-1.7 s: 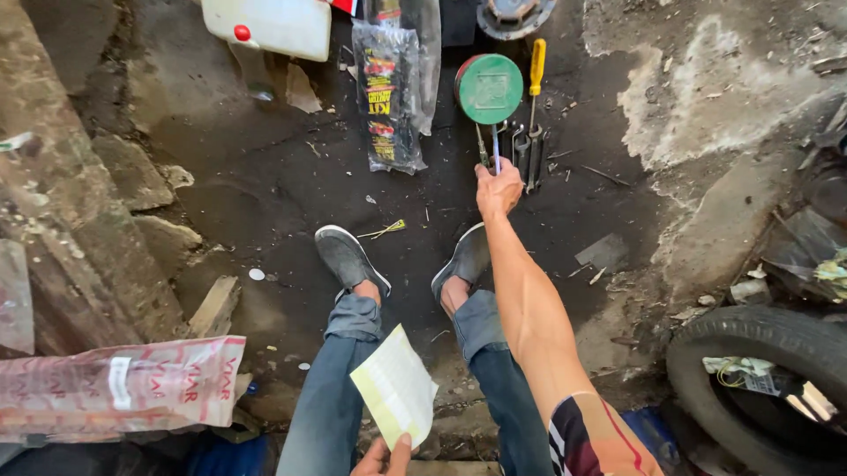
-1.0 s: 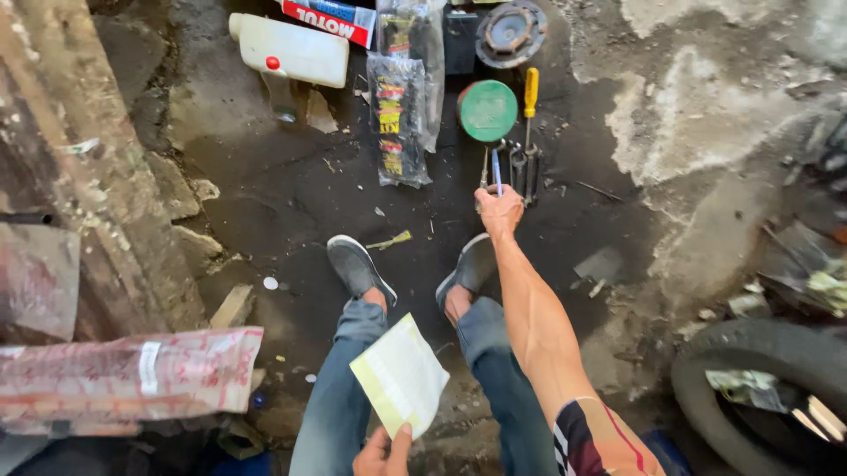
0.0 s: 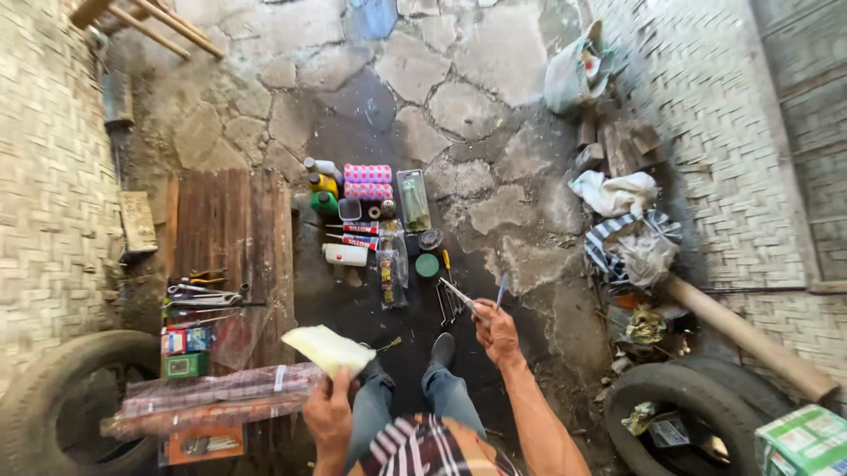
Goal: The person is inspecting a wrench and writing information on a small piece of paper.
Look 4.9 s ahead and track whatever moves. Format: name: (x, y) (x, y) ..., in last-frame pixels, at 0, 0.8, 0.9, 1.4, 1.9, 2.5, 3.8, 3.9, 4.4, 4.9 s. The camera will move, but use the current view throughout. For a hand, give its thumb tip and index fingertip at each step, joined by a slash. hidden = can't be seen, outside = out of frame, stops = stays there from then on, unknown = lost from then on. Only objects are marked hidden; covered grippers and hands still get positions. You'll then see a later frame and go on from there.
small pale yellow paper: (328, 349) (354, 310) (353, 311) (351, 314) (368, 314) (390, 317) (418, 310) (423, 306) (413, 329) (392, 317)
blue ballpoint pen: (500, 291) (503, 306) (501, 306) (485, 318) (479, 319) (460, 335) (490, 317) (489, 320) (471, 329) (515, 353)
slim metal tool with amber-tipped handle: (459, 295) (452, 333) (449, 341) (444, 342) (441, 352) (435, 359) (393, 380) (394, 381) (406, 401) (379, 367)
left hand: (342, 370)/(346, 368) (373, 328)/(377, 317) (371, 329)/(376, 319) (369, 330)/(376, 322) (388, 335)/(394, 326) (401, 336)/(413, 330) (376, 355)/(416, 355) (371, 359)/(419, 359) (402, 356)/(413, 374) (399, 344)/(406, 370)
right hand: (480, 305)/(476, 303) (467, 330)/(465, 303) (465, 327)/(468, 291) (454, 328)/(466, 303) (452, 331)/(455, 311) (437, 346)/(449, 304) (451, 330)/(452, 345) (449, 332)/(450, 347) (443, 345)/(442, 365) (503, 340)/(457, 346)

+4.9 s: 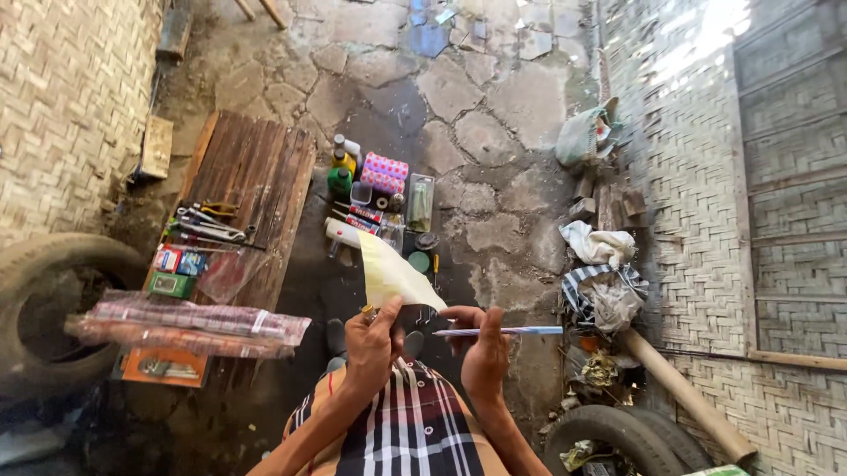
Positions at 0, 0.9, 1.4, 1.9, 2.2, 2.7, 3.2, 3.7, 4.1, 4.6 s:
small pale yellow paper: (393, 275) (391, 283) (391, 285) (393, 285) (391, 286) (392, 289) stops
blue ballpoint pen: (500, 331) (479, 351) (471, 348) (467, 349) (467, 347) (471, 346) (489, 340) (436, 348) (437, 340) (464, 326)
slim metal tool with amber-tipped handle: (371, 317) (375, 330) (374, 331) (377, 334) stops
left hand: (394, 301)/(395, 326) (397, 313)/(410, 333) (397, 316)/(411, 335) (399, 318)/(412, 338) (398, 319)/(413, 337) (397, 320)/(413, 337) (395, 319)/(412, 334) (398, 322)/(415, 341) stops
right hand: (494, 314)/(447, 315) (429, 322)/(426, 312) (424, 325)/(424, 312) (422, 325)/(421, 312) (422, 326)/(420, 315) (424, 325)/(423, 314) (445, 321)/(435, 318) (420, 328)/(425, 313) (419, 329)/(425, 319) (430, 330)/(431, 326)

